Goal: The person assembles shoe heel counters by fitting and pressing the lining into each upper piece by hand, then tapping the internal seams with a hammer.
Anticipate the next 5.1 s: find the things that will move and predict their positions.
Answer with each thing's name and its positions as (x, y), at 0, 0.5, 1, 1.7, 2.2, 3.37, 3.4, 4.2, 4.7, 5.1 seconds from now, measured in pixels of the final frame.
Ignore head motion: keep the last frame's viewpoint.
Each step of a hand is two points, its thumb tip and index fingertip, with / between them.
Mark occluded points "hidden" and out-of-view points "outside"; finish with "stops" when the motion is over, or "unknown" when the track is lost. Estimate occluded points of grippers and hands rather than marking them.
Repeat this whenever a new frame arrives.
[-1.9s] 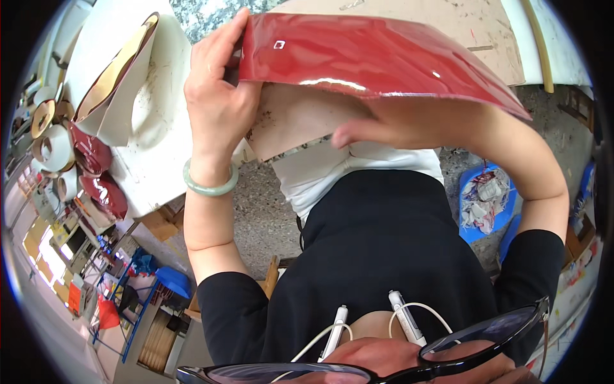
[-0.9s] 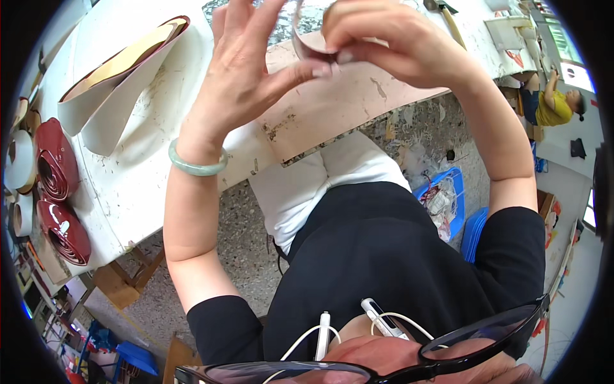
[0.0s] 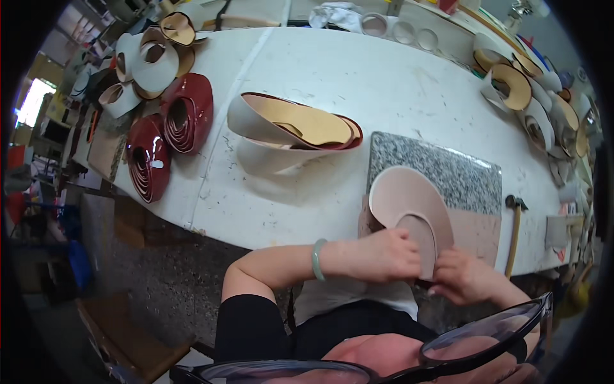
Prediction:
red patent shoe upper with beige lining: (411, 211) (406, 215) (436, 210) (435, 210) (445, 211) (442, 255) (446, 254) (331, 236) (350, 240) (359, 248)
wooden-handled hammer: (515, 228) (515, 228) (515, 208) (487, 218) (492, 232) (466, 249) (460, 255) (421, 266) (451, 254) (435, 265)
left hand: (402, 280)/(408, 275) (399, 284)/(412, 278) (392, 205)/(409, 218) (441, 188)/(438, 174) (454, 191)/(449, 175) (435, 228)/(452, 219) (430, 229)/(450, 222) (349, 267)/(333, 245) (337, 268)/(333, 254) (359, 273)/(358, 260)
right hand: (434, 294)/(433, 284) (434, 293)/(436, 283) (509, 210)/(523, 196) (483, 220)/(486, 205) (488, 237)/(496, 221) (459, 254)/(459, 243) (455, 255)/(455, 244) (426, 264)/(412, 254) (449, 255)/(446, 249) (431, 267)/(426, 260)

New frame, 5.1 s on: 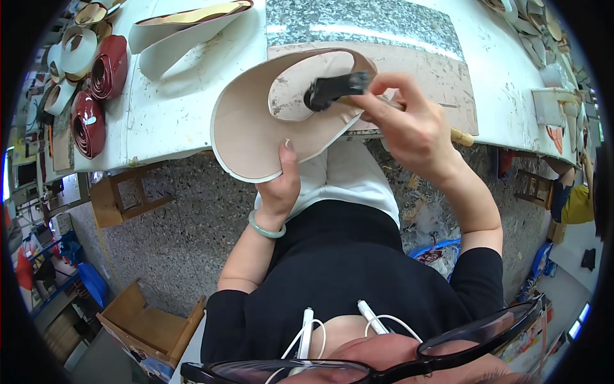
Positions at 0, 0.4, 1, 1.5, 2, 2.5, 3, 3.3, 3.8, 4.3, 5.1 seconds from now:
red patent shoe upper with beige lining: (278, 115) (268, 111) (310, 109) (312, 108) (386, 16) (428, 16) outside (68, 123) (78, 123) (78, 126) (85, 123)
wooden-handled hammer: (374, 104) (349, 113) (422, 99) (410, 116) (467, 90) (497, 81) stops
left hand: (288, 146)/(283, 131) (286, 147)/(288, 143) (295, 136)/(286, 117) (298, 138)/(295, 123) (384, 29)/(342, 1) (387, 59)/(397, 36) (176, 88)/(171, 76) (101, 159)/(95, 155) (106, 156)/(99, 154) (106, 159)/(100, 156) (122, 94)/(111, 93)
right hand: (374, 112)/(356, 96) (358, 122)/(323, 105) (421, 113)/(413, 87) (412, 123)/(390, 105) (448, 105)/(458, 71) (486, 78)/(494, 67) (490, 83)/(495, 73) (491, 81)/(496, 72) (492, 82)/(497, 73) stops

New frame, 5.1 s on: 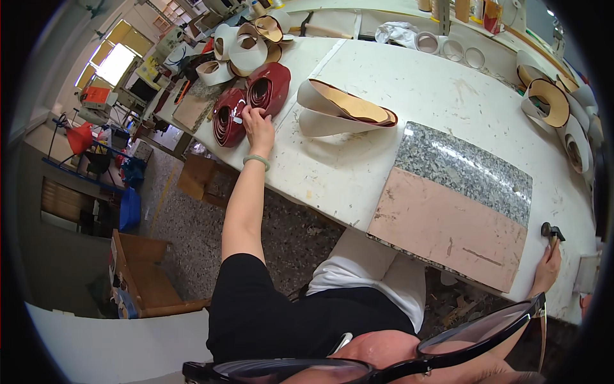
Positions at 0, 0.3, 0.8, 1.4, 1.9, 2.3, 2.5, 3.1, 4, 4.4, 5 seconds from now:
wooden-handled hammer: (553, 244) (553, 243) (548, 269) stops
red shoe upper with yellow and beige lining: (345, 103) (345, 103) (337, 97) (490, 201) (459, 255) (460, 236) (449, 219) (477, 207) (439, 219) (449, 272) (462, 196)
inside-out shoe upper with yellow and white lining: (328, 125) (328, 125) (331, 132) (317, 118) stops
left hand: (271, 118)/(263, 111) (279, 115)/(261, 106) (330, 124)/(315, 109) (334, 137)/(321, 117) (423, 229)/(429, 216) (438, 189)/(434, 196) (431, 176)/(446, 185) (455, 207)/(480, 191) (399, 184)/(431, 190) (433, 281)/(445, 249) (435, 222)/(435, 219)
right hand: (550, 248)/(558, 239) (551, 246)/(559, 237) (334, 114)/(349, 102) (454, 203)/(451, 189) (422, 231)/(420, 215) (438, 237)/(433, 223) (477, 238)/(471, 212) (503, 233)/(495, 208) (441, 249)/(454, 227) (461, 285)/(462, 275) (459, 238)/(468, 228)

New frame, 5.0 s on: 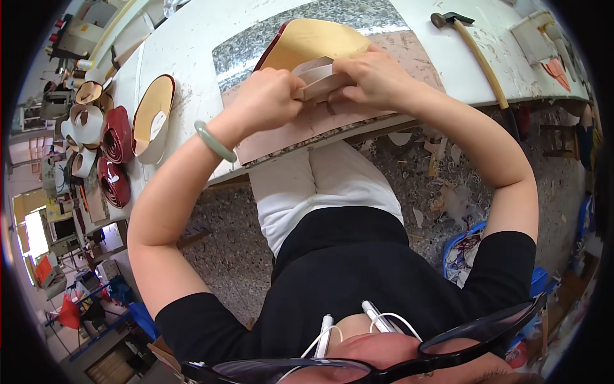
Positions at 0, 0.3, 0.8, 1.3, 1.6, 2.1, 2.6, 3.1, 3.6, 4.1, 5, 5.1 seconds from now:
red shoe upper with yellow and beige lining: (312, 60) (309, 59) (308, 54) (300, 58) (312, 60) (310, 30) (301, 45) (288, 44) (271, 45) (257, 62) (252, 85) (247, 85)
left hand: (297, 102)/(297, 100) (308, 103)/(296, 100) (307, 105)/(292, 99) (320, 98)/(305, 100) (257, 40)/(294, 47) (282, 69)/(289, 64) (297, 80)/(293, 78) (290, 81)/(277, 77) (277, 85)/(266, 82) (259, 94)/(248, 93) (255, 99)/(243, 105) (248, 103)/(238, 105)
right hand: (339, 95)/(341, 80) (330, 95)/(346, 80) (339, 100)/(341, 81) (340, 101)/(333, 95) (381, 57)/(381, 39) (367, 67)/(361, 76) (348, 92)/(338, 84) (336, 95)/(329, 88) (317, 97)/(313, 94) (310, 91)/(291, 88) (285, 102)/(281, 99) (280, 103)/(274, 98)

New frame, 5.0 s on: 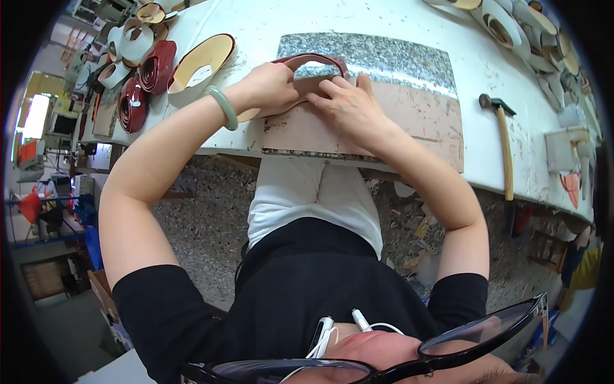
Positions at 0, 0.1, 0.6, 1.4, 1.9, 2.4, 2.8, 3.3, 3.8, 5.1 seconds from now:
red shoe upper with yellow and beige lining: (305, 82) (300, 79) (288, 86) (345, 97) (351, 111) (354, 118) (356, 116) (360, 135) (357, 137) (348, 135)
left hand: (301, 94)/(287, 94) (294, 95)/(283, 92) (297, 91)/(292, 90) (329, 106)/(320, 94) (327, 121)/(323, 111) (326, 108)/(330, 93) (324, 95)/(319, 80) (365, 113)/(372, 98) (361, 113)/(361, 93) (359, 117)/(352, 109)
right hand: (326, 110)/(323, 105) (321, 108)/(318, 101) (318, 103)/(307, 93) (357, 105)/(346, 102) (371, 119)/(362, 106) (394, 116)/(396, 103) (394, 91)/(393, 100) (381, 160)/(395, 115) (378, 138)/(391, 135) (373, 133)/(384, 120)

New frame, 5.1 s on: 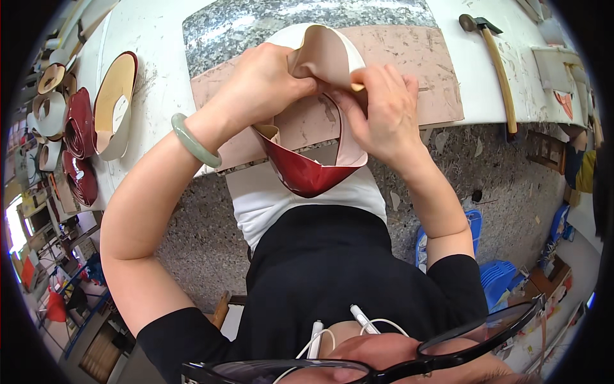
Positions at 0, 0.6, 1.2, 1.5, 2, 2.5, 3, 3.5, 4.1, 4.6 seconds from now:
red shoe upper with yellow and beige lining: (312, 113) (309, 113) (309, 117) (294, 101) (292, 110) (292, 99) (297, 106) (298, 112) (300, 103) (293, 106)
left hand: (318, 86)/(305, 77) (296, 90)/(283, 80) (263, 97)/(276, 83) (285, 77)/(278, 65) (282, 72)/(278, 66) (290, 79)/(265, 64) (269, 82)/(247, 78) (245, 99)/(238, 84) (241, 105)/(243, 87) (227, 151)/(211, 104)
right hand: (342, 99)/(352, 80) (355, 124)/(335, 96) (330, 76)/(316, 34) (320, 75)/(324, 62) (317, 80)/(331, 67) (342, 96)/(320, 74) (314, 99)/(290, 82) (298, 111)/(282, 92) (291, 123)/(270, 102) (268, 96)/(238, 72)

